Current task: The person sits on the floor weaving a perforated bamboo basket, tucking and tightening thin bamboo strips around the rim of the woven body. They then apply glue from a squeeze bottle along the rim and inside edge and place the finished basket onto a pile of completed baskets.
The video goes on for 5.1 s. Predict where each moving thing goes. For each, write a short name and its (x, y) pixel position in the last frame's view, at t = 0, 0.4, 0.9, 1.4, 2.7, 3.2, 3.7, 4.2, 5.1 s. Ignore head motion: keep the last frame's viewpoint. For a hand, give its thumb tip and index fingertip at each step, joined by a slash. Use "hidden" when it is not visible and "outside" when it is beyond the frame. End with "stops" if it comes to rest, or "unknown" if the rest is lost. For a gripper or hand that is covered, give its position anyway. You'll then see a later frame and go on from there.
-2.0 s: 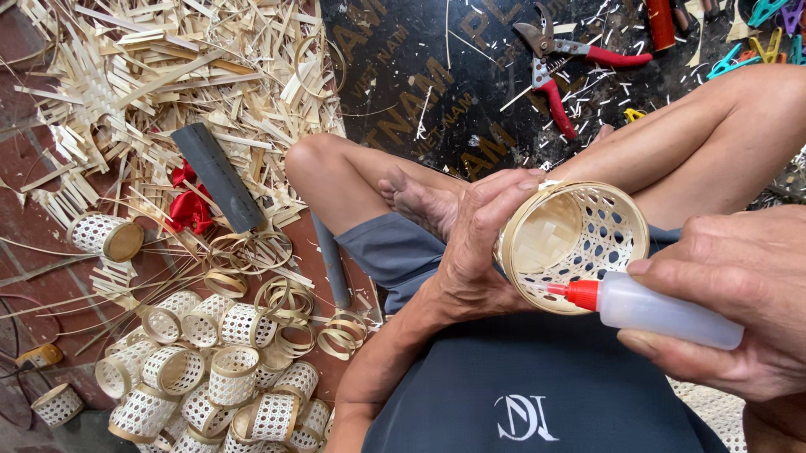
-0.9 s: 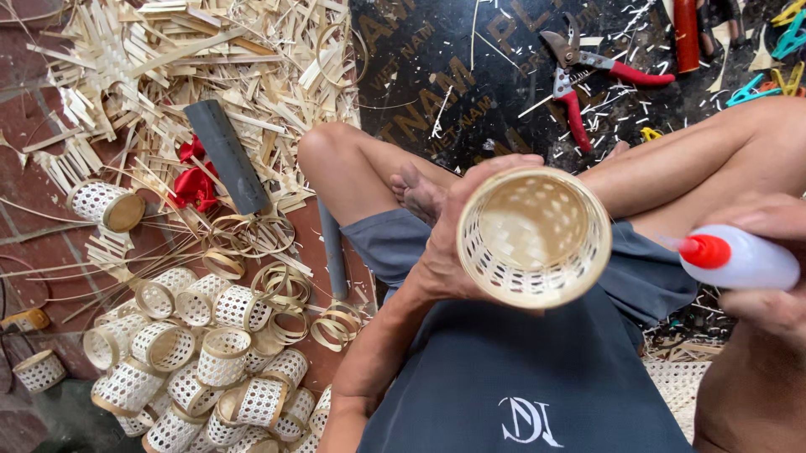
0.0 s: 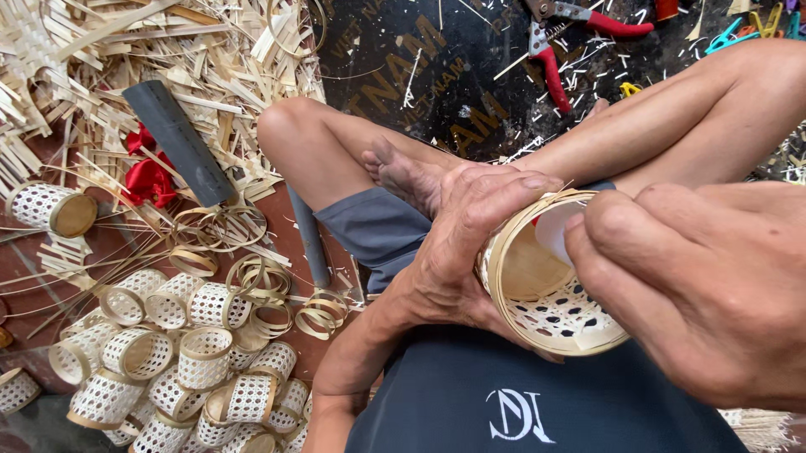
small woven bamboo basket: (554, 272) (550, 267) (556, 262) (559, 260) (523, 256) (483, 147) (476, 123) (465, 124) (465, 138)
glue squeeze bottle with red cap: (562, 230) (553, 222) (574, 218) (586, 232) (507, 277) (581, 235) (682, 183) (601, 152) (484, 161)
left hand: (553, 351)/(535, 185) (554, 350)/(532, 182) (562, 339)/(529, 182) (565, 317)/(528, 186) (526, 278)/(471, 226) (500, 215)/(451, 109) (403, 132)/(474, 95) (384, 148)/(472, 106) (389, 155)/(478, 134)
right hand: (644, 301)/(577, 220) (618, 276)/(576, 206) (617, 274)/(597, 214) (634, 297)/(594, 230) (554, 348)/(543, 295) (582, 302)/(538, 262) (688, 212)/(679, 121) (615, 180)/(640, 118) (484, 179)/(513, 132)

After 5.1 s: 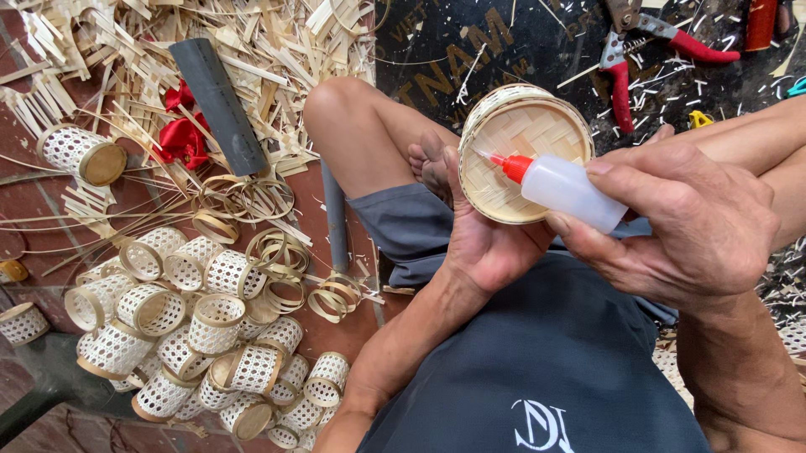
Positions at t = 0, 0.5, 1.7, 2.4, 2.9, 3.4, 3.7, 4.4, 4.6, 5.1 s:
small woven bamboo basket: (525, 151) (527, 151) (509, 147) (462, 137) (450, 154) (523, 161) (521, 152) (578, 182) stops
glue squeeze bottle with red cap: (564, 190) (589, 185) (629, 164) (614, 203) (619, 254) (618, 279) (699, 253) (738, 252) (759, 244) (734, 266)
left hand: (440, 157)/(539, 148) (439, 156)/(543, 139) (428, 163)/(517, 121) (416, 194)/(464, 114) (408, 218)/(444, 138) (430, 176)/(520, 150) (431, 159)/(523, 137) (489, 170)/(587, 166) stops
right hand: (559, 208)/(609, 166) (574, 207)/(631, 159) (616, 184)/(680, 151) (610, 215)/(664, 191) (608, 269)/(662, 242) (614, 311)/(637, 246) (672, 291)/(673, 236) (744, 270)/(740, 230) (744, 270)/(732, 233) (726, 269)/(710, 234)

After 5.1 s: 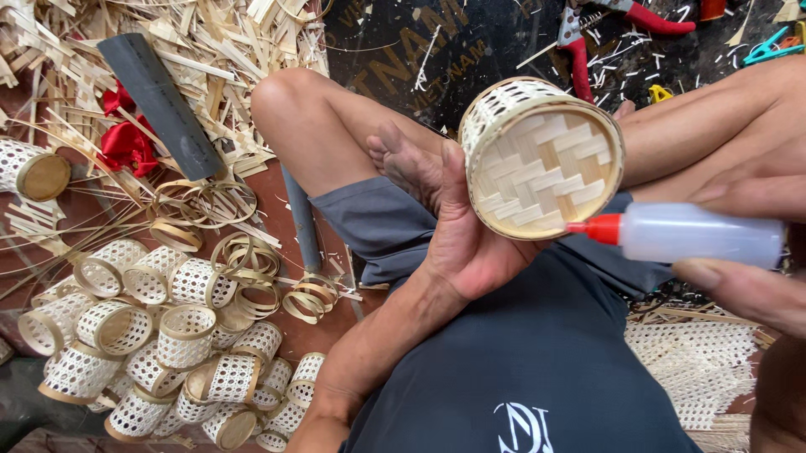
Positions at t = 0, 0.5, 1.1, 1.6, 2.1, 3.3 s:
small woven bamboo basket: (540, 159) (504, 144) (451, 50) (429, 59) (444, 45) (387, 7)
glue squeeze bottle with red cap: (690, 235) (649, 210) outside outside hidden hidden
left hand: (442, 153)/(547, 141) (420, 157)/(494, 131) (463, 93)/outside (396, 71)/(390, 49) (412, 50)/(409, 50) (346, 32)/(332, 1)
right hand: (683, 239)/(666, 205) (664, 238)/(676, 174) outside outside unknown

